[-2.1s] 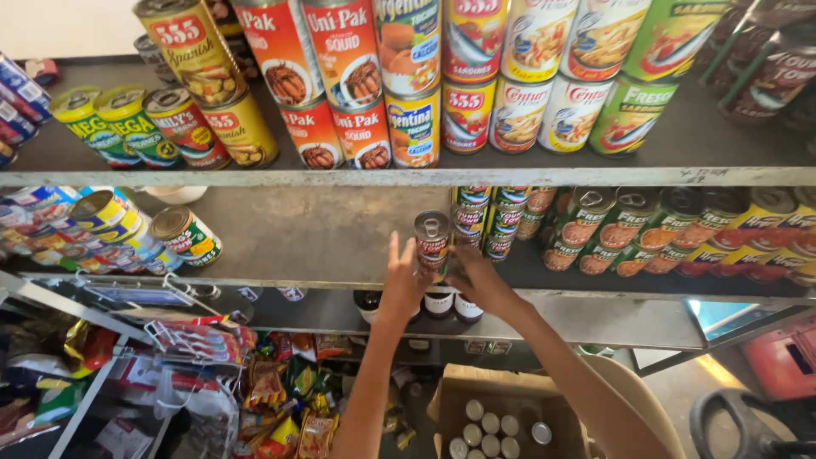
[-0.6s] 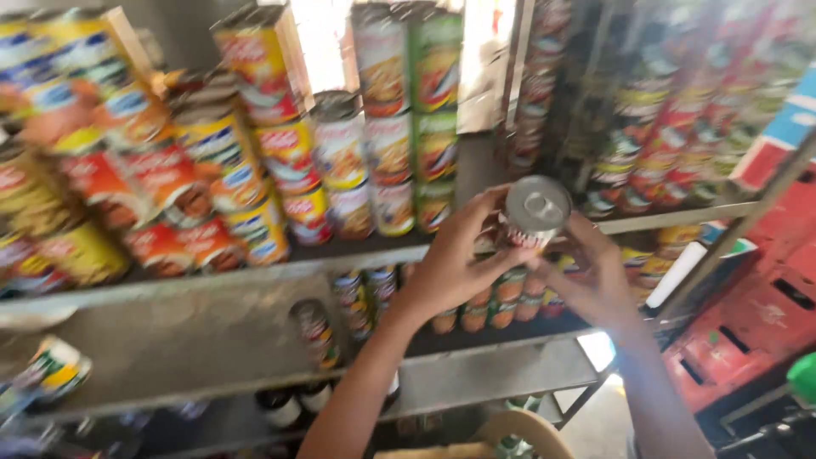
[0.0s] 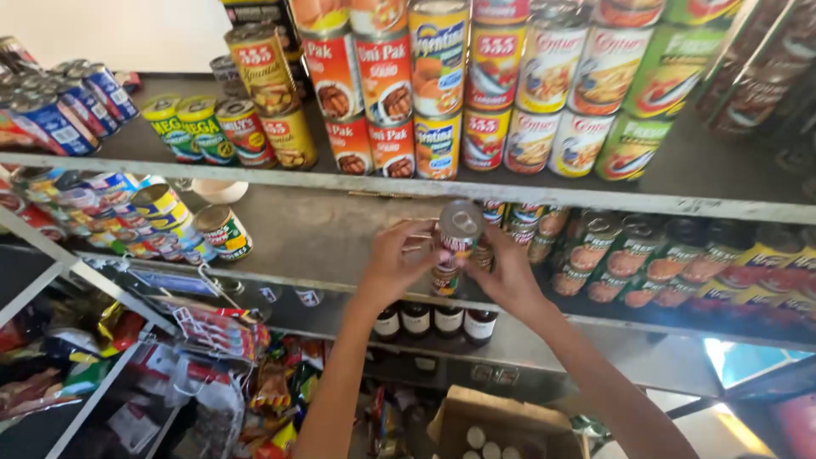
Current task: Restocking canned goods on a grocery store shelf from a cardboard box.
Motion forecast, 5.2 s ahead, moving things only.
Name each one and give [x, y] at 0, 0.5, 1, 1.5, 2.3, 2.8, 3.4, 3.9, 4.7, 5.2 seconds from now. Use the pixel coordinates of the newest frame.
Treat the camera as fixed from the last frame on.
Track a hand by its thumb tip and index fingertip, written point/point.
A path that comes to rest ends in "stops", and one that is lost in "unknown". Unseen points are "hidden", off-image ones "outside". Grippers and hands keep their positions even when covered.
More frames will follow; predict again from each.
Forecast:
maroon Young's Town sardine can: [445, 283] [445, 283] [444, 288] [447, 285] [439, 262] [446, 236] [453, 219] [453, 216] hidden hidden
maroon Young's Town sardine can: [446, 264] [446, 264] [444, 258] [451, 259] [443, 235] [448, 213] [455, 202] [453, 203] hidden hidden
maroon Young's Town sardine can: [458, 228] [449, 226] [450, 227] [458, 227] [451, 201] [452, 192] hidden hidden hidden hidden
left hand: [446, 256]/[438, 224] [445, 247]/[435, 219] [452, 272]/[441, 242] [444, 294]/[438, 276] [438, 271]/[427, 255] [437, 238]/[431, 236] [446, 227]/[446, 224] [448, 226]/[447, 220] [503, 344]/[504, 336] outside
right hand: [455, 265]/[465, 224] [449, 250]/[456, 219] [448, 276]/[458, 254] [452, 299]/[457, 281] [437, 283]/[437, 273] [439, 250]/[442, 238] [441, 226]/[449, 224] [441, 222]/[447, 223] [525, 362]/[505, 345] outside

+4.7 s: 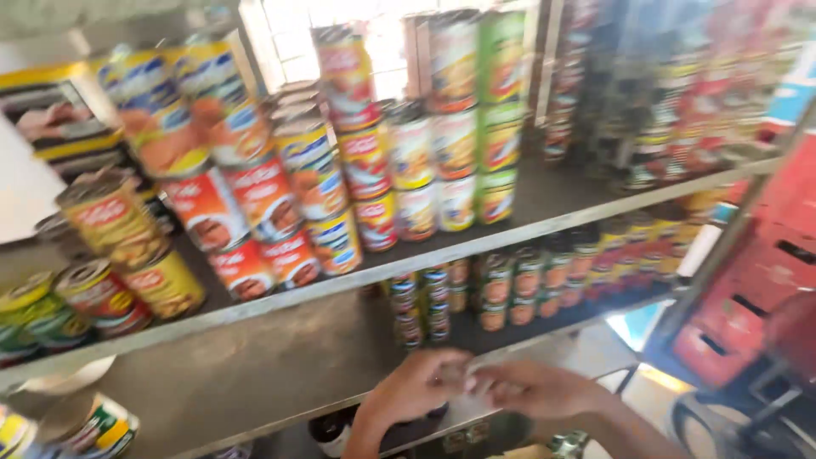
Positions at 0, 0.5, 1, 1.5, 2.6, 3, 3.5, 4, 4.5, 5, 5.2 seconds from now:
maroon Young's Town sardine can: hidden hidden hidden [692, 33] [546, 291] [384, 357] [392, 359] stops
maroon Young's Town sardine can: hidden hidden hidden hidden [643, 181] [643, 181] [643, 181] [662, 174] [679, 171] [474, 287] [394, 325]
left hand: [468, 389]/[466, 380] [706, 126]/[702, 109] [667, 51]/[657, 16] [692, 79]/[675, 45] [598, 327]/[560, 275] [402, 369]/[377, 339] [410, 384]/[381, 360] [687, 175]/[707, 156] [702, 192]/[720, 127] [488, 317]/[468, 276] [410, 349]/[389, 312]
right hand: [495, 401]/[471, 389] [731, 78]/[730, 59] outside [741, 40]/outside [585, 317]/[575, 273] [408, 367]/[399, 343] [449, 374]/[440, 353] [710, 191]/[744, 148] [723, 160]/[758, 125] [509, 334]/[513, 265] [412, 361]/[412, 301]

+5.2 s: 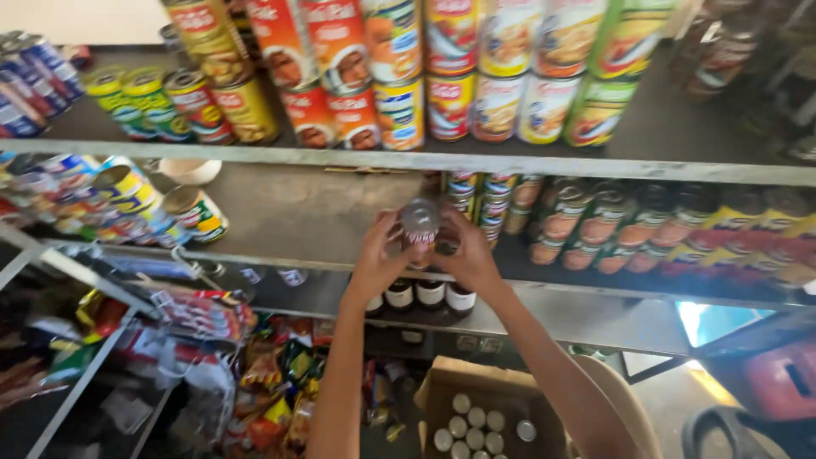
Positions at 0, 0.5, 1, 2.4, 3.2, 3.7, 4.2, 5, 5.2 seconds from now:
maroon Young's Town sardine can: [418, 251] [418, 251] [417, 255] [416, 257] [416, 257] [416, 257] [411, 258] [417, 246] [417, 233]
maroon Young's Town sardine can: [420, 227] [414, 219] [419, 223] [414, 230] [414, 230] [414, 230] [410, 231] [417, 220] [418, 206]
maroon Young's Town sardine can: [719, 60] [719, 60] [719, 60] [767, 77] [416, 198] [419, 193] [425, 190] [430, 175] [431, 166]
left hand: [420, 246]/[409, 213] [411, 252]/[397, 210] [424, 250]/[401, 227] [756, 105]/[762, 27] [407, 220]/[388, 188] [414, 224]/[398, 196] [412, 263]/[402, 241] [408, 261]/[398, 238] [410, 245]/[401, 226]
right hand: [418, 255]/[431, 208] [414, 242]/[427, 205] [424, 251]/[431, 218] [801, 94]/outside [399, 217]/[417, 185] [404, 207]/[424, 181] [405, 233]/[419, 208] [422, 273]/[420, 246] [421, 258]/[417, 236]

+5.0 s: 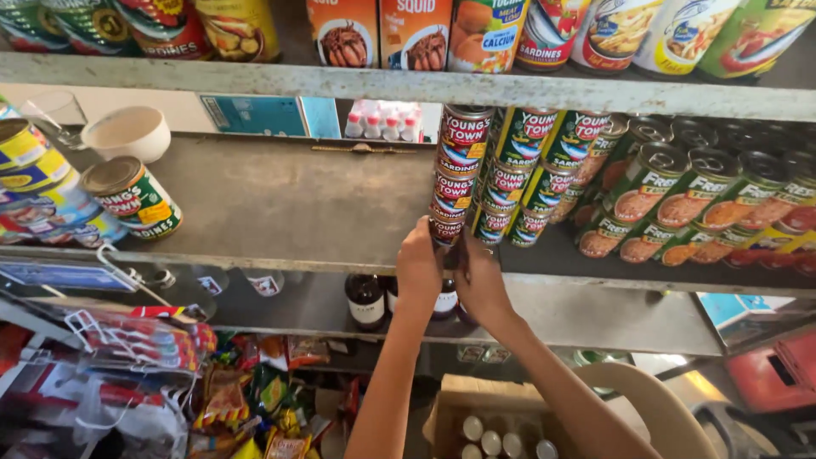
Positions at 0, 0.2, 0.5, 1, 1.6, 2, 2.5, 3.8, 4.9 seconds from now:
maroon Young's Town sardine can: [445, 232] [443, 215] [446, 180] [445, 173] [444, 177] [445, 177] hidden hidden hidden
maroon Young's Town sardine can: [453, 195] [451, 178] [453, 142] [451, 137] [452, 134] [448, 145] hidden hidden hidden
maroon Young's Town sardine can: [463, 140] [461, 131] [460, 105] hidden hidden hidden hidden hidden hidden
left hand: [440, 250]/[427, 219] [441, 228]/[430, 204] [438, 184]/[427, 179] [438, 181]/[429, 162] [430, 187]/[427, 163] [430, 187]/[431, 162] [513, 277]/[521, 269] outside unknown
right hand: [462, 265]/[461, 227] [456, 246]/[452, 216] [436, 202]/[442, 186] [430, 186]/[438, 178] [433, 185]/[442, 178] [430, 190]/[443, 179] [549, 303]/[522, 274] outside unknown

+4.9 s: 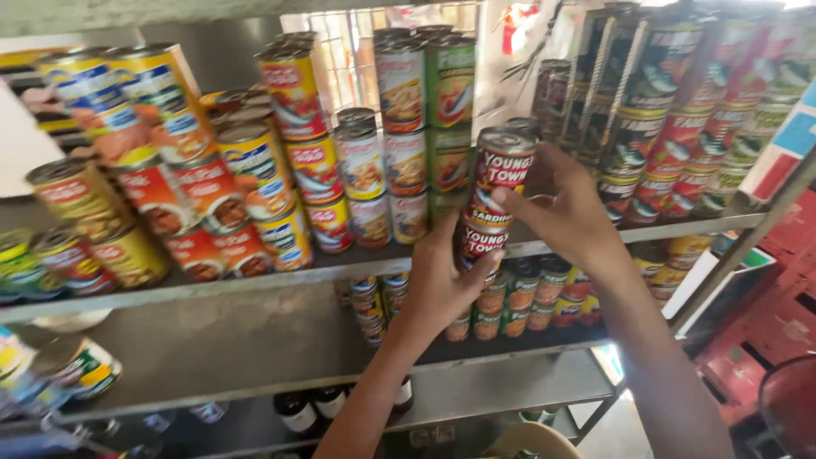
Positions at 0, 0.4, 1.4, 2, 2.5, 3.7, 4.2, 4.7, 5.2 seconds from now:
maroon Young's Town sardine can: [501, 173] [379, 265] [329, 312] [332, 308] [330, 283] [323, 286] hidden hidden hidden
maroon Young's Town sardine can: [482, 245] [331, 325] [329, 343] [329, 340] [326, 311] [324, 316] hidden hidden hidden
left hand: [503, 250]/[477, 208] [345, 340]/[327, 300] [338, 346]/[319, 318] [329, 350]/[319, 341] [320, 320]/[315, 312] [322, 314]/[320, 307] [525, 159]/[523, 156] [509, 137]/[489, 137] [512, 180]/[505, 133]
right hand: [497, 198]/[506, 160] [371, 290]/[382, 244] [318, 329]/[332, 292] [341, 346]/[348, 329] [332, 336]/[330, 316] [333, 333]/[332, 313] [520, 173]/[520, 156] [521, 143]/[530, 116] [520, 147]/[546, 130]

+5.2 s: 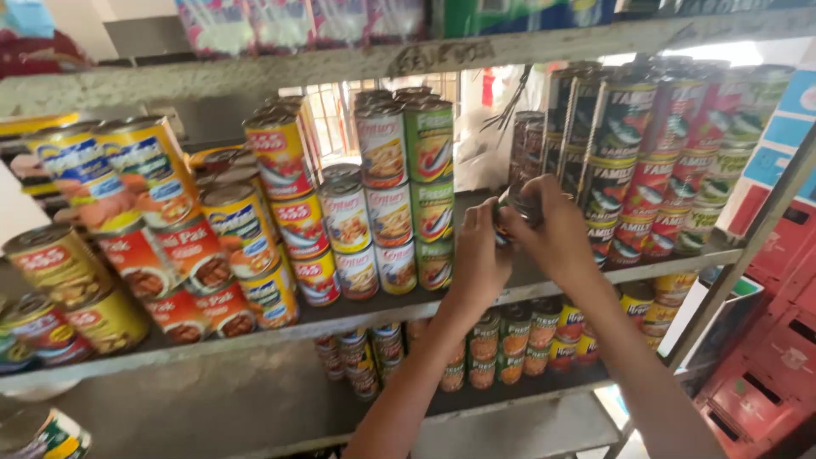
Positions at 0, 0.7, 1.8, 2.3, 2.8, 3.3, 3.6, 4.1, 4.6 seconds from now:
maroon Young's Town sardine can: [513, 214] [295, 397] [301, 381] [305, 383] [308, 354] hidden hidden hidden hidden
stack of three black Family sardine cans: [611, 182] [611, 182] [611, 182] [611, 182] [611, 182] [611, 182] [611, 182] [596, 182] [541, 179]
left hand: [500, 241]/[491, 198] [313, 405]/[283, 379] [306, 340]/[302, 328] [316, 341]/[307, 331] [316, 349]/[312, 355] [485, 341]/[476, 340] [584, 250]/[566, 236] [622, 239]/[579, 216] [568, 243]/[537, 225]
right hand: [506, 213]/[528, 196] [334, 423]/[323, 389] [299, 392]/[305, 341] [313, 406]/[300, 369] [327, 405]/[314, 379] [539, 306]/[530, 294] [663, 180]/[667, 160] [605, 139]/[672, 85] [552, 145]/[600, 109]

